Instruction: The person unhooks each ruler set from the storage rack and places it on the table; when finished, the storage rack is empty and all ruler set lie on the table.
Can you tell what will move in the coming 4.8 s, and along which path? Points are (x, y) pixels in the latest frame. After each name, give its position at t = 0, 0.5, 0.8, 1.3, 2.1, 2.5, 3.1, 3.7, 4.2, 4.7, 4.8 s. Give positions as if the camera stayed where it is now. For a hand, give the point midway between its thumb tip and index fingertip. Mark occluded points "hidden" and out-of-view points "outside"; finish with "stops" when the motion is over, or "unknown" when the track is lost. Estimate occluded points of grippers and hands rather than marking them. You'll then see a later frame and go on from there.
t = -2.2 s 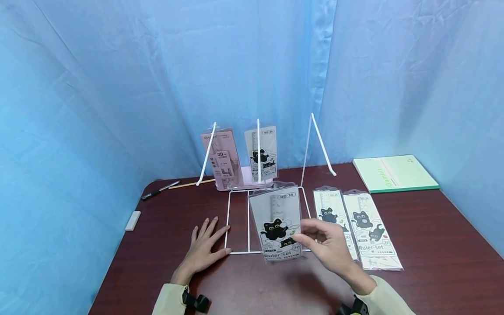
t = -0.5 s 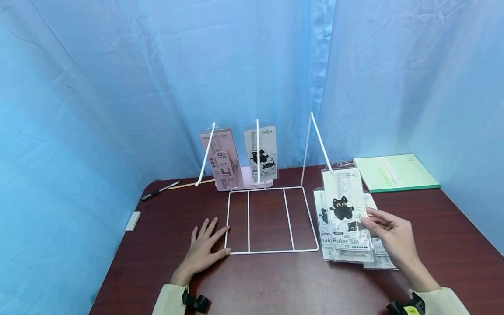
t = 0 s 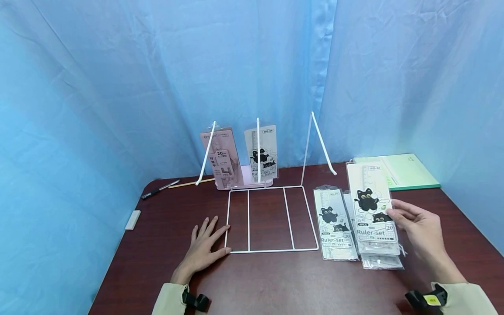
white black-cat ruler set pack: (372, 207) (390, 207) (399, 210) (410, 228) stops
right hand: (389, 202) (407, 202) (416, 207) (428, 218) (424, 218) (384, 200) (325, 191) (293, 169) (282, 159) (276, 155) (274, 156)

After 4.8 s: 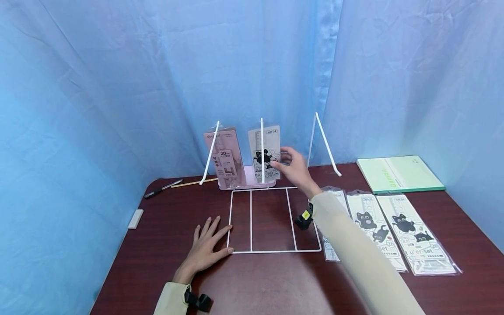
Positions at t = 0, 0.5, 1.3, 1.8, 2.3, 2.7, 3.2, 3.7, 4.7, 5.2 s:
white black-cat ruler set pack: (265, 155) (264, 158) (264, 166) (264, 172) (266, 179) (266, 186) (267, 194) (268, 202) (268, 219) (282, 224)
right hand: (278, 156) (275, 161) (275, 170) (276, 176) (278, 182) (280, 189) (281, 197) (282, 205) (286, 224) (298, 228)

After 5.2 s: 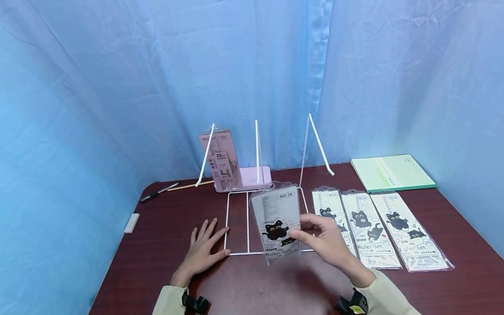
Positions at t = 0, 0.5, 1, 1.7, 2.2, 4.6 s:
white black-cat ruler set pack: (278, 224) (300, 220) (325, 217) (363, 212) (394, 208) (441, 226)
right hand: (294, 227) (315, 220) (339, 214) (375, 204) (406, 200) (444, 203)

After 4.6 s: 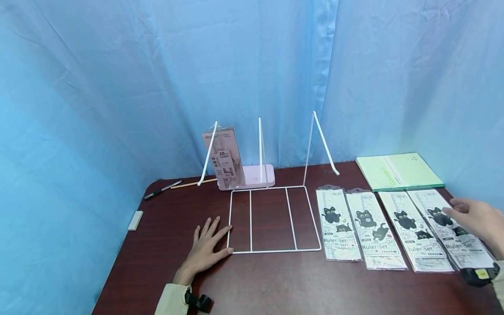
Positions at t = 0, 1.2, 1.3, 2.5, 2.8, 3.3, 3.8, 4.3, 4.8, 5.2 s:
right hand: (452, 204) (334, 211) (330, 214) (318, 234) stops

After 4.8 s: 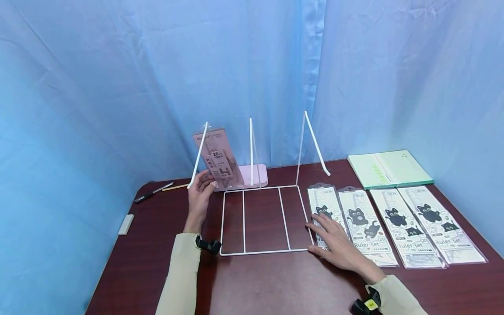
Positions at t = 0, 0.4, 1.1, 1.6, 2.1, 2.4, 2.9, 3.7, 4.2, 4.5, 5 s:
pink ruler set pack: (219, 160) (220, 163) (215, 163) (213, 167) (211, 173) (209, 176) (207, 184) (203, 197) (201, 206) (198, 211) (197, 219)
left hand: (217, 175) (221, 174) (221, 174) (219, 177) (217, 183) (216, 187) (213, 195) (208, 208) (207, 216) (207, 222) (206, 229)

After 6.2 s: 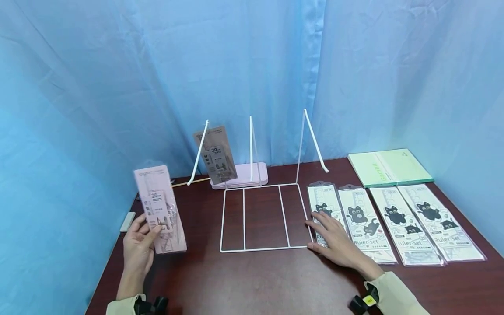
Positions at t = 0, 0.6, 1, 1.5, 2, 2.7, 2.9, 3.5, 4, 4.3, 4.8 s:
pink ruler set pack: (160, 209) (185, 224) (189, 229) (190, 229) (192, 228) (197, 227) stops
left hand: (164, 217) (181, 228) (184, 231) (183, 231) (192, 231) (194, 214) (198, 203) (205, 178) (211, 164) (215, 164) (220, 166)

